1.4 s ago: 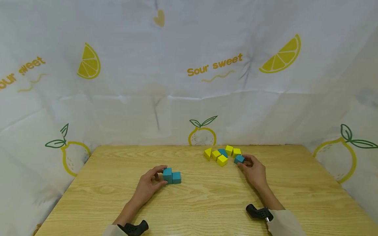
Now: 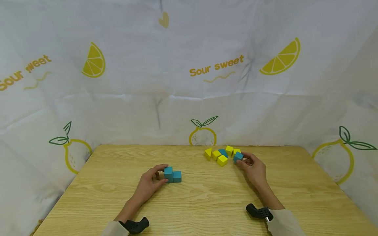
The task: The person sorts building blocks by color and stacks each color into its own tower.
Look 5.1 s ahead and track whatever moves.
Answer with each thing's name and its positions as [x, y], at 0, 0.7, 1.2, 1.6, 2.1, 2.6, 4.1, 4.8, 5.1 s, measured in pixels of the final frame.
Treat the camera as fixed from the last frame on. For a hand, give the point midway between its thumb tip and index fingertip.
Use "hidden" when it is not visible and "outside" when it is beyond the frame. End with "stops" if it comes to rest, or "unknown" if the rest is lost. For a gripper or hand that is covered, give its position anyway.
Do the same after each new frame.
blue cube block: [238, 157] [225, 153] [209, 157] [199, 160] [188, 165] [179, 170] stops
right hand: [245, 157] [231, 153] [216, 157] [205, 161] [193, 165] [184, 169] [182, 171] [182, 171] [184, 168]

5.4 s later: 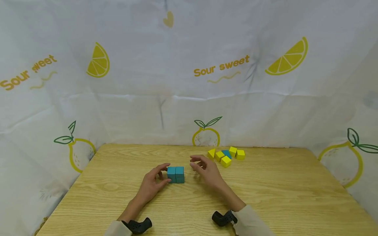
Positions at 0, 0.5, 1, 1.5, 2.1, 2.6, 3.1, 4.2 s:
blue triangular block: [226, 153] [226, 153] [226, 153] [226, 152] [234, 160] [237, 161] stops
right hand: [195, 162] [217, 151] [228, 151] [231, 152] [236, 159] [241, 159] [242, 163] [245, 160]

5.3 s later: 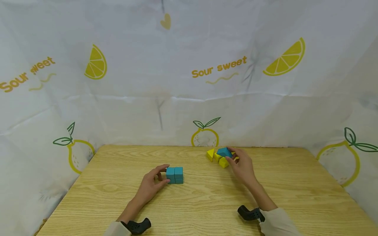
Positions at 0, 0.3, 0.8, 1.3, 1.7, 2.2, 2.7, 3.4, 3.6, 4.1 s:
blue triangular block: [224, 153] [217, 154] [206, 159] [193, 161] [182, 163] [175, 168] stops
right hand: [231, 153] [224, 154] [212, 160] [199, 162] [188, 164] [181, 169] stops

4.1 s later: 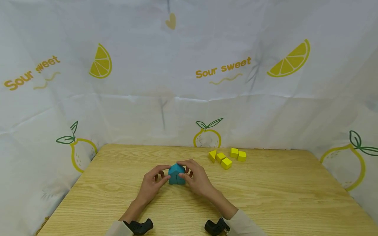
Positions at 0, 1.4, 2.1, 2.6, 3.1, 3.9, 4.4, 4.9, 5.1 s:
yellow cube block: [226, 163] [226, 163] [226, 163] [226, 163] [227, 163] [223, 164] [221, 168] [216, 173] [215, 173]
left hand: [172, 174] [171, 172] [179, 180] [206, 191] [217, 190] [220, 179] [219, 178] [216, 176] [215, 175]
right hand: [182, 170] [189, 170] [204, 166] [229, 162] [236, 162] [230, 165] [228, 169] [223, 174] [222, 175]

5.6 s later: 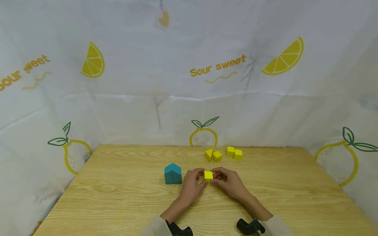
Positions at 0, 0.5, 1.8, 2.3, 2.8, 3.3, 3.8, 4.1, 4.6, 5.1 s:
right hand: [215, 177] [215, 178] [225, 156] [222, 155] [222, 155] [223, 157] [223, 158] [223, 158] [224, 157] [226, 159]

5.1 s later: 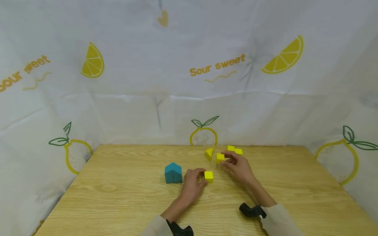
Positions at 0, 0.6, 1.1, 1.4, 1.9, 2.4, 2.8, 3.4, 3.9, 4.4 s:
yellow cube block: [220, 158] [220, 167] [217, 174] [217, 175] stops
right hand: [226, 158] [226, 168] [223, 175] [222, 176] [222, 178] [222, 178] [222, 178] [227, 168] [236, 160] [243, 155]

